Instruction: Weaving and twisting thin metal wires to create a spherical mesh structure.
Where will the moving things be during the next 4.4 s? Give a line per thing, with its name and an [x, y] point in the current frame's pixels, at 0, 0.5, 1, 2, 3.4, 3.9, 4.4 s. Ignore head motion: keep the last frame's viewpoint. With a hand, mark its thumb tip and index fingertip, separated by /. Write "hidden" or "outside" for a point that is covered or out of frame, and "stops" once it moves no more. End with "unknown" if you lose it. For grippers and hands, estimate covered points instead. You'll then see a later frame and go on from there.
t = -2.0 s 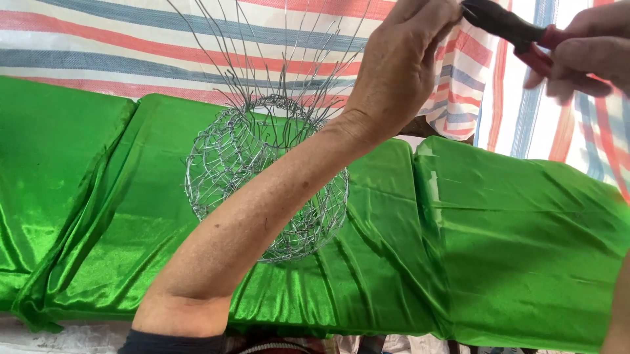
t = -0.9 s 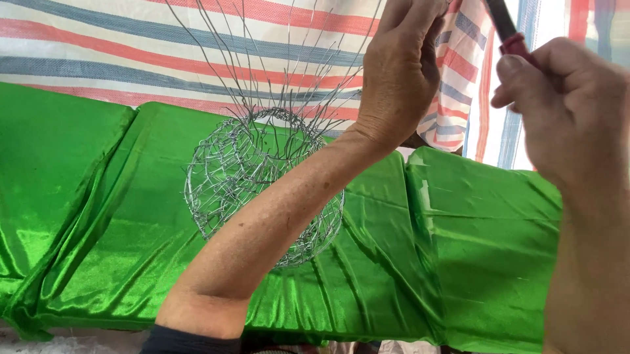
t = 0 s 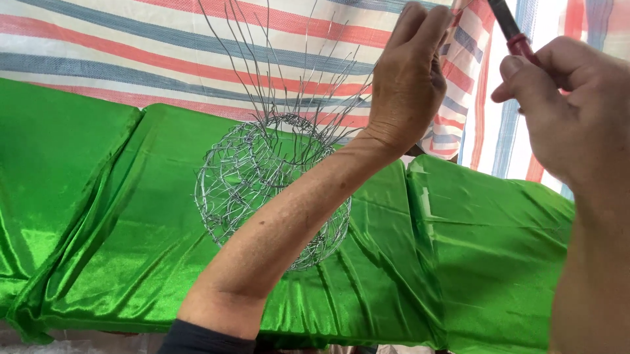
red-handled cutting pliers: [522, 49] [532, 36] [552, 37] [555, 47] [460, 191] [389, 254] [381, 248]
left hand: [432, 33]/[451, 28] [422, 41]/[450, 27] [426, 46]/[453, 28] [422, 50]/[457, 17] [353, 237]/[362, 219] unknown
right hand: [509, 57]/[507, 85] [533, 46]/[526, 74] [550, 46]/[543, 71] [547, 59]/[547, 77] [464, 202]/[449, 217] [377, 262]/[387, 268] [379, 257]/[389, 255]

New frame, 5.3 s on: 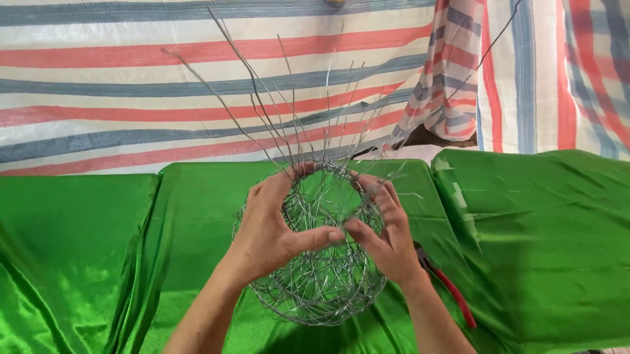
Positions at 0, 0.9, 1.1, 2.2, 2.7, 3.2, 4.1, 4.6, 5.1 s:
left hand: [339, 236]/[313, 167] [333, 233]/[314, 183] [331, 254]/[311, 181] [330, 241]/[310, 183] [327, 239]/[305, 178] [325, 243]/[307, 176] [326, 245]/[306, 182] stops
right hand: [346, 222]/[353, 179] [377, 233]/[380, 225] [355, 227]/[354, 215] [356, 235]/[351, 222] [354, 234]/[350, 213] [355, 238]/[345, 215] [374, 230]/[358, 207] [355, 235]/[349, 211] [357, 221]/[355, 216]

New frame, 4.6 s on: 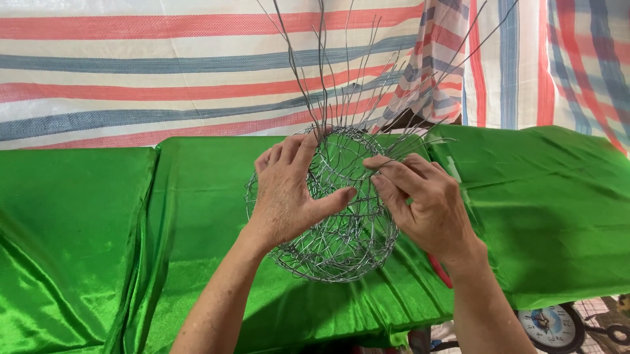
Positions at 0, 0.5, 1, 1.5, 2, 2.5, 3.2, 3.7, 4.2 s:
woven wire mesh sphere: [326, 208] [323, 208] [323, 207] [323, 210] [294, 207] [293, 199] [283, 197] [290, 197] [315, 201]
left hand: [352, 191]/[326, 136] [353, 191]/[327, 134] [357, 192]/[332, 140] [323, 161]/[311, 122] [309, 151]/[318, 140] [319, 146]/[310, 148] [303, 133]/[320, 124] [301, 124]/[319, 130] [317, 171]/[320, 154]
right hand: [374, 184]/[368, 161] [375, 170]/[374, 166] [392, 181]/[423, 157] [357, 199]/[414, 143] [364, 198]/[388, 154] [359, 199]/[386, 151] stops

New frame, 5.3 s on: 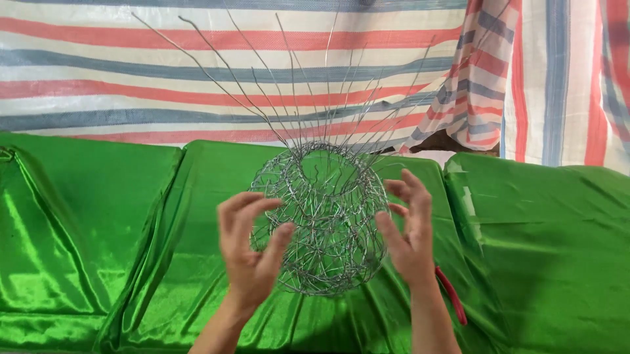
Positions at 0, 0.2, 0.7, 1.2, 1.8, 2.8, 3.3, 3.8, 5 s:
woven wire mesh sphere: [319, 220] [315, 215] [311, 185] [305, 233] [299, 242] [288, 249] [287, 249] [286, 247] [292, 244]
left hand: [290, 222]/[278, 203] [252, 213]/[240, 184] [234, 171]/[232, 130] [222, 162]/[258, 156] [331, 242]/[272, 151] [315, 229]/[290, 172] [311, 226]/[282, 174] [312, 226]/[288, 167] [312, 218]/[287, 160]
right hand: [377, 212]/[400, 174] [387, 204]/[392, 177] [387, 204]/[401, 162] [344, 306]/[384, 260] [354, 211]/[359, 134] [320, 234]/[325, 154] [320, 232]/[322, 156] [324, 233]/[322, 152] [335, 208]/[329, 164]

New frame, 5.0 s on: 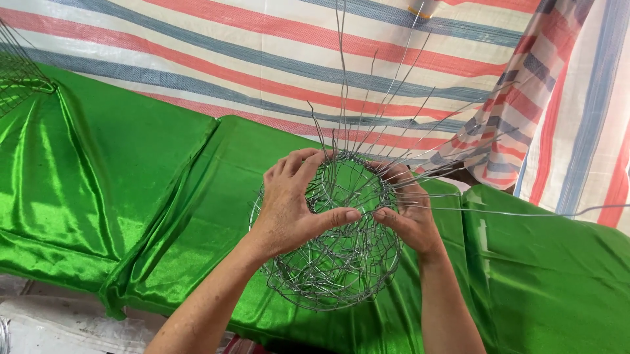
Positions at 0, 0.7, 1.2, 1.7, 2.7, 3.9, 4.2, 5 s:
woven wire mesh sphere: [327, 234] [326, 234] [326, 235] [327, 234] [333, 228] [345, 231] [348, 232] [352, 233]
left hand: [354, 214]/[335, 153] [351, 214]/[333, 156] [352, 213]/[332, 157] [353, 212]/[335, 156] [355, 129]/[363, 124] [339, 143]/[341, 137] [333, 145]/[349, 134] [340, 138]/[350, 128]
right hand: [371, 210]/[372, 167] [383, 174]/[371, 160] [390, 198]/[389, 183] [388, 196]/[387, 181] [381, 152]/[363, 149] [385, 154]/[367, 154] [388, 154]/[370, 156] [391, 155]/[374, 157]

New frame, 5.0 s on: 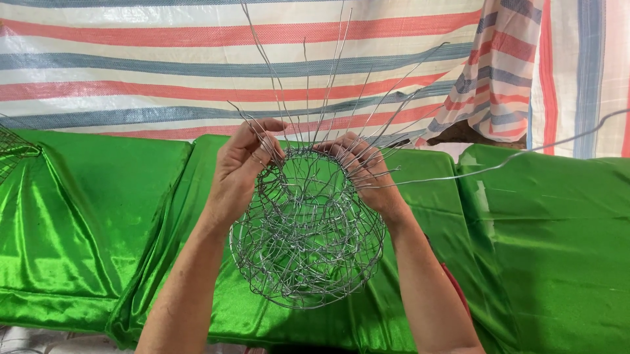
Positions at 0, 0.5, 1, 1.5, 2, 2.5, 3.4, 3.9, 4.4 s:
woven wire mesh sphere: [307, 231] [309, 231] [310, 230] [305, 231] [298, 232] [290, 230] [272, 231] [268, 230] [266, 227]
left hand: [270, 140]/[280, 127] [271, 134]/[282, 121] [277, 132]/[293, 127] [275, 120]/[308, 120] [266, 120]/[308, 137] [276, 190]/[275, 139] [291, 212]/[267, 158] [289, 211]/[266, 160] [284, 210]/[266, 159]
right hand: [331, 143]/[319, 148] [332, 143]/[321, 150] [332, 144]/[322, 148] [329, 145]/[318, 150] [327, 146]/[316, 149] [319, 143]/[307, 147] [340, 184]/[341, 177] [327, 155]/[326, 154] [329, 151]/[330, 151]

